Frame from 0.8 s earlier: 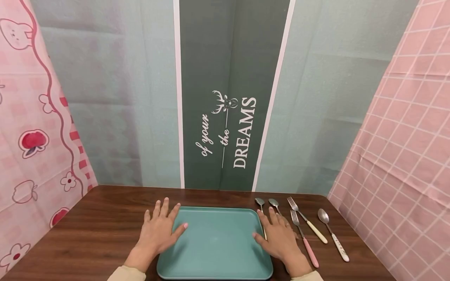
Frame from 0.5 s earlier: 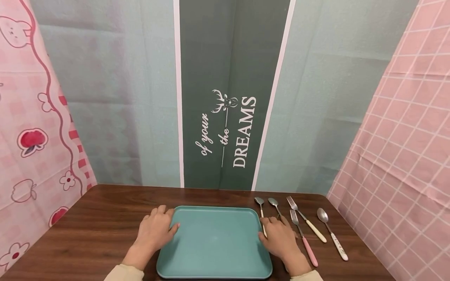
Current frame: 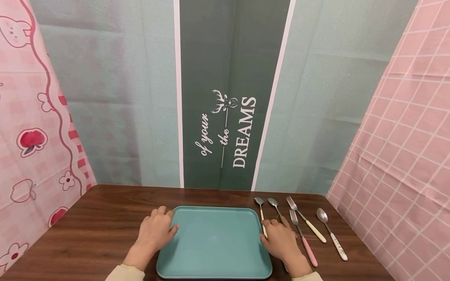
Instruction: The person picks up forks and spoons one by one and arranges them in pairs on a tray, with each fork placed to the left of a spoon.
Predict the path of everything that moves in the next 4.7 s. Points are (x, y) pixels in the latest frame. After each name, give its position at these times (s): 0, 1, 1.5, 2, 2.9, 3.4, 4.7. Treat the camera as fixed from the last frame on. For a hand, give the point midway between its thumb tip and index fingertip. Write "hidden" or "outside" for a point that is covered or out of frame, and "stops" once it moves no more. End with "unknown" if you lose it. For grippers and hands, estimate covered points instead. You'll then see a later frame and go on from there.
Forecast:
fork with light blue handle: hidden (281, 244) (281, 244) (281, 244) (279, 239) (279, 239) (279, 234)
left hand: (178, 223) (171, 237) unknown
right hand: (266, 233) (279, 239) (285, 241) (287, 248) (287, 238) (288, 236) (288, 233)

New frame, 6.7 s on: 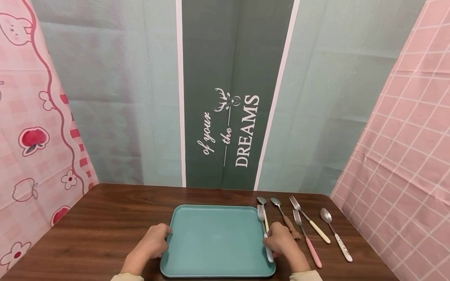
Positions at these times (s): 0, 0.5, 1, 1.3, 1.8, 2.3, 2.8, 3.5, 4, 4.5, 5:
fork with light blue handle: (265, 233) (259, 234) (251, 233) (248, 232) (239, 232) (232, 233) (225, 234) (216, 234) (209, 234) (204, 233) (198, 235)
right hand: (275, 246) (266, 247) (259, 246) (256, 245) (246, 244) (239, 245) (233, 247) (222, 247) (213, 247) (208, 246) (202, 247)

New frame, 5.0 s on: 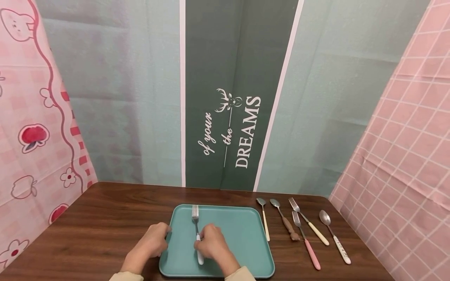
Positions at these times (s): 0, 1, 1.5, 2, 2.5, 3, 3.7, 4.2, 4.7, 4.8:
fork with light blue handle: (198, 235) (187, 237) (184, 238) (180, 239) (179, 238) stops
right hand: (202, 247) (190, 250) (187, 253) (182, 252) (180, 250) (179, 250) (178, 250) (177, 250) (178, 247) (179, 246)

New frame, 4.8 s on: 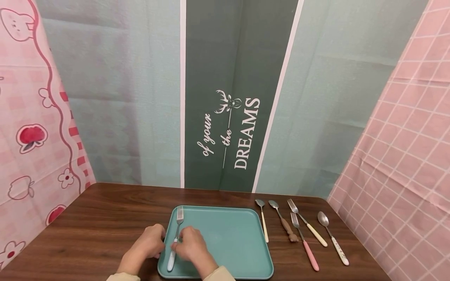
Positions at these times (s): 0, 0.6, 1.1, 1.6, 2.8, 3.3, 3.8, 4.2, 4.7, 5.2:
right hand: (178, 247) (184, 252) (186, 253) (202, 248) (235, 239) (248, 235) (263, 229) (268, 227) (271, 229) (278, 235)

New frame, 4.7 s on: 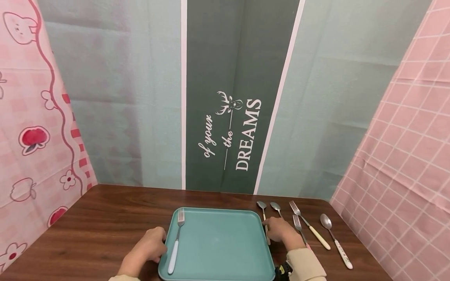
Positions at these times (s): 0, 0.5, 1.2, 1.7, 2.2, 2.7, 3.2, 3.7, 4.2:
spoon with thin cream handle: (266, 222) (273, 222) (275, 224) (277, 224) (278, 222) (278, 218) (279, 218) (276, 218) (271, 220)
right hand: (272, 232) (280, 237) (282, 236) (284, 237) (287, 234) (289, 232) (288, 233) (285, 234) (281, 236)

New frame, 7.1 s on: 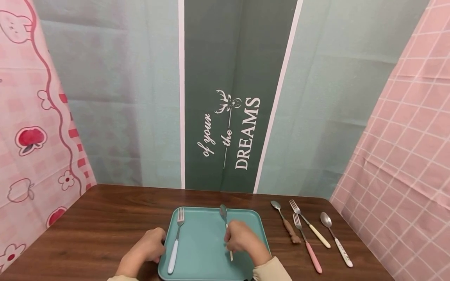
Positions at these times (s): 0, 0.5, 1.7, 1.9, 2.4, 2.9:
spoon with thin cream handle: (227, 232) (219, 231) (202, 235) (197, 236) (192, 238) (192, 238)
right hand: (231, 250) (221, 249) (202, 253) (197, 255) (192, 258) (192, 257)

